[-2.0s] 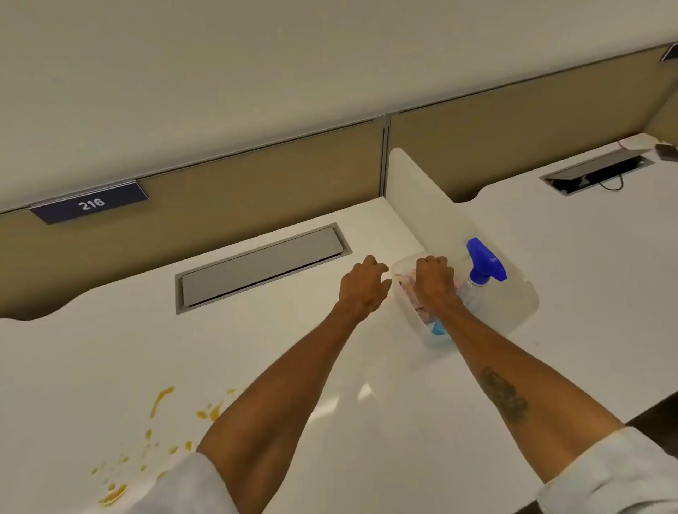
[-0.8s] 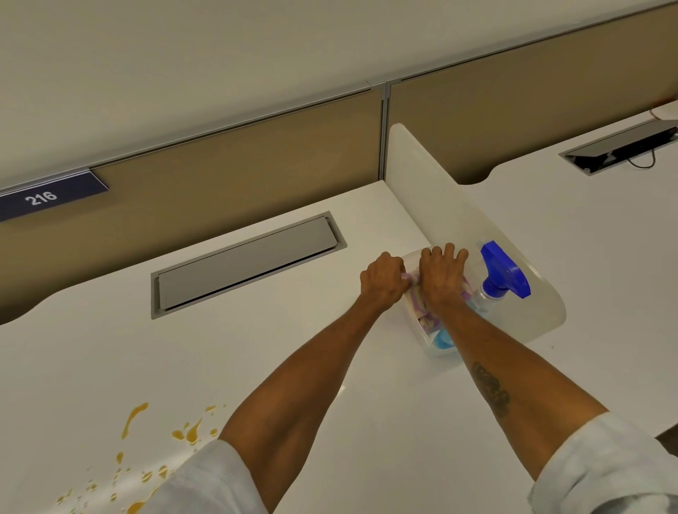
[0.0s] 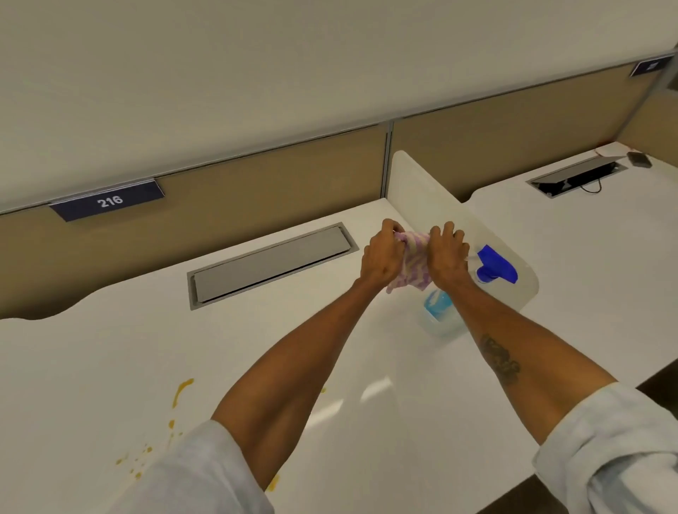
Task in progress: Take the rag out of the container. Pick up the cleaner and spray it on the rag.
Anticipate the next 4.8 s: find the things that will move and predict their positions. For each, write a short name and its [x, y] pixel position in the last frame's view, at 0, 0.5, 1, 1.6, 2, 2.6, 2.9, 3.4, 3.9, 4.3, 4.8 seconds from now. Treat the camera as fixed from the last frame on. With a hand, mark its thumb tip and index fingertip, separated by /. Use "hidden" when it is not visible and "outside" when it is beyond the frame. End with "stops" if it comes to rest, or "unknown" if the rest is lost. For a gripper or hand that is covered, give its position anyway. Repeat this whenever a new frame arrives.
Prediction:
purple and yellow zigzag rag: [412, 262] [386, 274] [359, 263] [285, 306] [201, 315] [152, 333] [161, 332] [194, 311] [230, 304] [242, 300] [232, 292]
spray bottle of blue cleaner: [464, 290] [464, 290] [464, 290] [464, 290] [464, 290] [464, 290] [464, 290] [464, 290] [464, 290] [432, 301] [427, 286]
left hand: [397, 236]/[398, 237] [355, 251]/[362, 253] [335, 231]/[340, 228] [273, 244]/[265, 214] [94, 247]/[161, 250] [91, 282]/[120, 269] [103, 292]/[134, 275] [155, 274]/[171, 260] [201, 268]/[210, 258] [215, 265]/[222, 257] [203, 260]/[210, 251]
right hand: [430, 262]/[439, 240] [414, 264]/[414, 248] [377, 245]/[372, 225] [264, 264]/[268, 260] [192, 271]/[195, 262] [154, 289]/[162, 277] [175, 284]/[178, 275] [277, 287]/[275, 276] [439, 326]/[456, 338] [459, 306]/[467, 315] [451, 269]/[463, 275]

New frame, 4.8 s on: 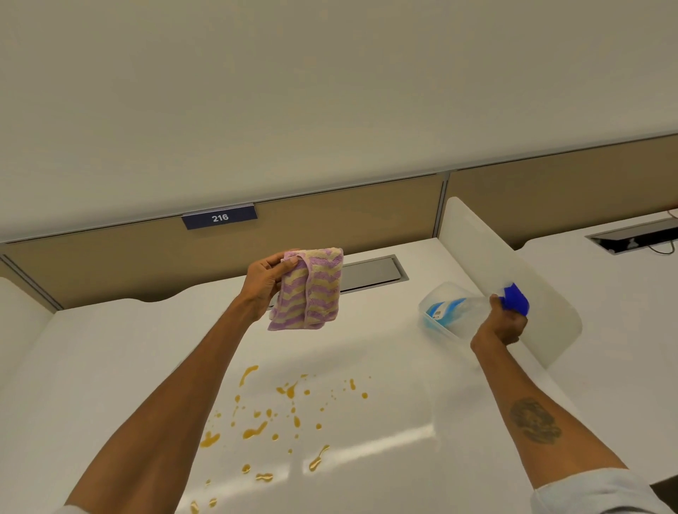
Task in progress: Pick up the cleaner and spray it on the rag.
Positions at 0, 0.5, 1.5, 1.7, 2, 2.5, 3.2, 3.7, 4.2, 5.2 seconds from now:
purple and yellow zigzag rag: [308, 289] [290, 280] [217, 269] [207, 275] [190, 283] [175, 282] [166, 264] [173, 253] [173, 259] [200, 266]
spray bottle of blue cleaner: [470, 313] [451, 302] [246, 321] [216, 345] [197, 382] [202, 396] [219, 395] [233, 418] [225, 409] [207, 438]
left hand: [293, 261]/[296, 256] [269, 251]/[274, 246] [193, 235]/[201, 230] [191, 237]/[201, 232] [186, 238]/[193, 237] [155, 235]/[166, 232] [134, 217]/[149, 212] [139, 208]/[155, 203] [141, 214]/[155, 209] [170, 225]/[185, 220]
right hand: [493, 296]/[504, 305] [450, 268]/[464, 264] [235, 268]/[251, 266] [212, 278]/[228, 275] [196, 297]/[204, 295] [201, 301]/[209, 303] [220, 305]/[229, 312] [235, 338]/[243, 340] [236, 324]/[241, 324] [219, 342]/[226, 342]

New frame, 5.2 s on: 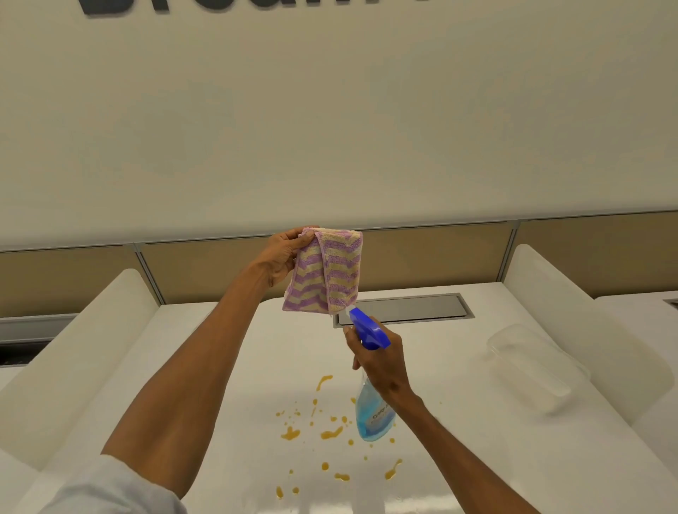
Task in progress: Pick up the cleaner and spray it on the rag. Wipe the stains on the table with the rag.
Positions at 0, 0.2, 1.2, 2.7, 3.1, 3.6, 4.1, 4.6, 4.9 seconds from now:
purple and yellow zigzag rag: [325, 271] [334, 273] [425, 340] [435, 351] [409, 352] [385, 339] [367, 332] [378, 350] [374, 386]
spray bottle of blue cleaner: [373, 387] [388, 397] [544, 398] [598, 400] [600, 401] [594, 409] stops
left hand: [312, 236]/[318, 234] [321, 237]/[326, 236] [419, 307]/[423, 306] [427, 320]/[433, 316] [402, 318]/[408, 314] [373, 299]/[383, 297] [342, 280]/[355, 289] [360, 323]/[366, 329] [349, 353]/[353, 361]
right hand: [348, 330]/[354, 331] [364, 340]/[370, 341] [533, 342]/[546, 333] [570, 381]/[635, 390] [562, 404]/[601, 415] [425, 324]/[412, 320] [382, 298]/[365, 302] [407, 332]/[373, 330] [400, 365]/[372, 366]

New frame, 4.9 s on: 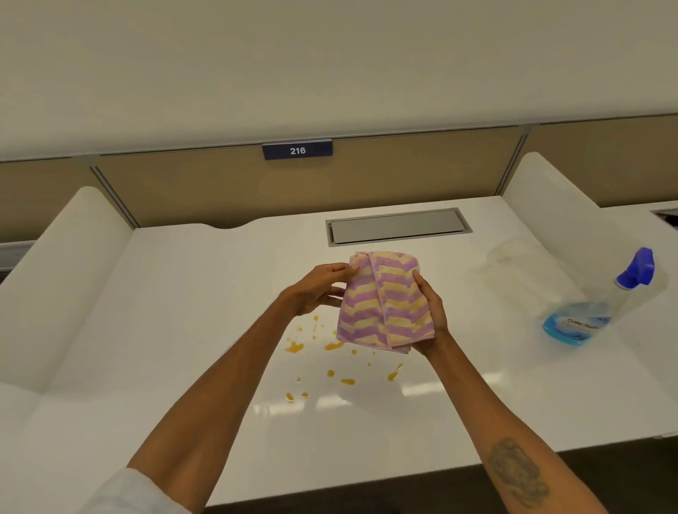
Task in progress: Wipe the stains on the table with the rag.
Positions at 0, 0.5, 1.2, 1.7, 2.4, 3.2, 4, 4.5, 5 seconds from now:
purple and yellow zigzag rag: [383, 301] [431, 338] [437, 331] [440, 316] [412, 329] [341, 300] [291, 301] [329, 288] [323, 343]
left hand: [357, 270]/[360, 277] [279, 329]/[270, 313] [271, 341]/[260, 326] [265, 340]/[254, 323] [266, 341]/[255, 325] [263, 341]/[254, 323] [259, 342]/[251, 323] [260, 343]/[251, 323] [254, 360]/[248, 338]
right hand: [411, 279]/[380, 282] [459, 325]/[435, 317] [432, 307]/[446, 307] [414, 307]/[432, 293] [396, 338]/[392, 311] [330, 311]/[323, 293] [278, 316]/[272, 298] [312, 295]/[310, 277] [311, 353]/[302, 331]

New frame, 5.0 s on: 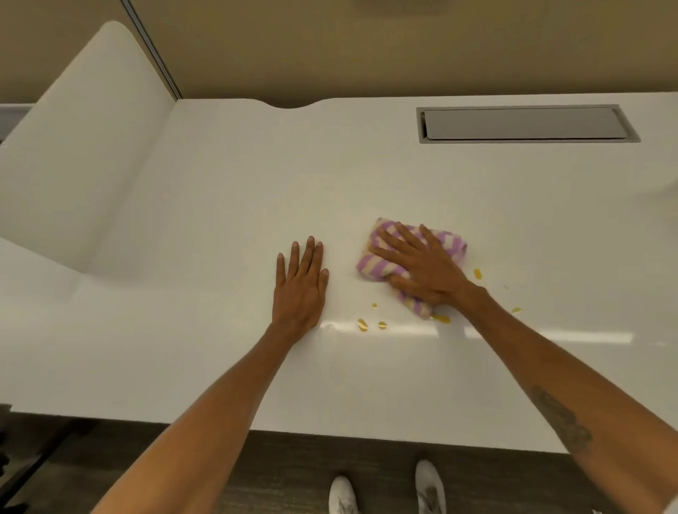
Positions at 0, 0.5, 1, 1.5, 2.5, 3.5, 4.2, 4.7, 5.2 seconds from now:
purple and yellow zigzag rag: [411, 263] [367, 258] [415, 259] [450, 341] [598, 322] [651, 319] [640, 300] [530, 239] [563, 193]
left hand: [320, 271]/[314, 243] [309, 284]/[302, 256] [301, 305]/[295, 276] [305, 308]/[295, 281] [318, 314]/[303, 289] [316, 316]/[303, 290] [317, 290]/[313, 264] [316, 277]/[311, 250] [318, 274]/[314, 248]
right hand: [395, 274]/[383, 244] [343, 269]/[335, 243] [384, 270]/[376, 242] [440, 368]/[409, 336] [569, 339]/[552, 296] [615, 318]/[611, 285] [601, 283]/[613, 262] [505, 240]/[501, 218] [525, 184]/[538, 168]

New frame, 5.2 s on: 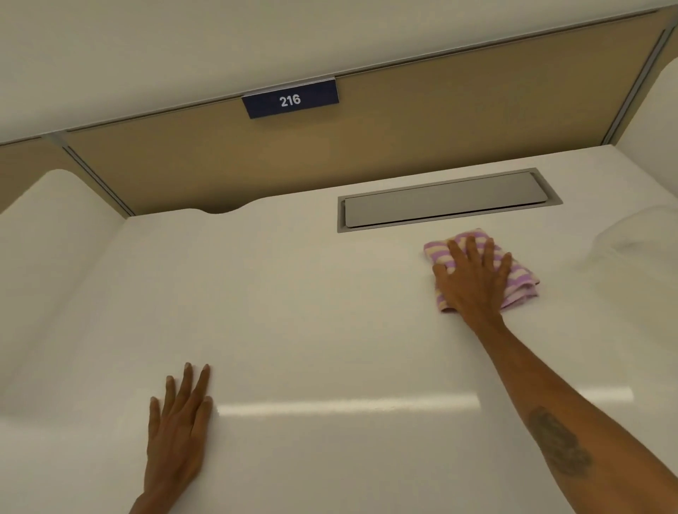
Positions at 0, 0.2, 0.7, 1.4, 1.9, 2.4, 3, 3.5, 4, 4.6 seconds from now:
purple and yellow zigzag rag: [479, 271] [412, 251] [336, 334] [257, 326] [350, 368] outside [374, 402] [593, 416] [470, 292] [305, 429]
right hand: [437, 267]/[450, 246] [373, 253]/[381, 234] [323, 361]/[299, 334] [232, 350]/[228, 325] [316, 380]/[313, 347] outside/[309, 503] [347, 434]/[338, 396] [548, 422]/[537, 376] [427, 293]/[433, 269] [278, 415]/[263, 400]

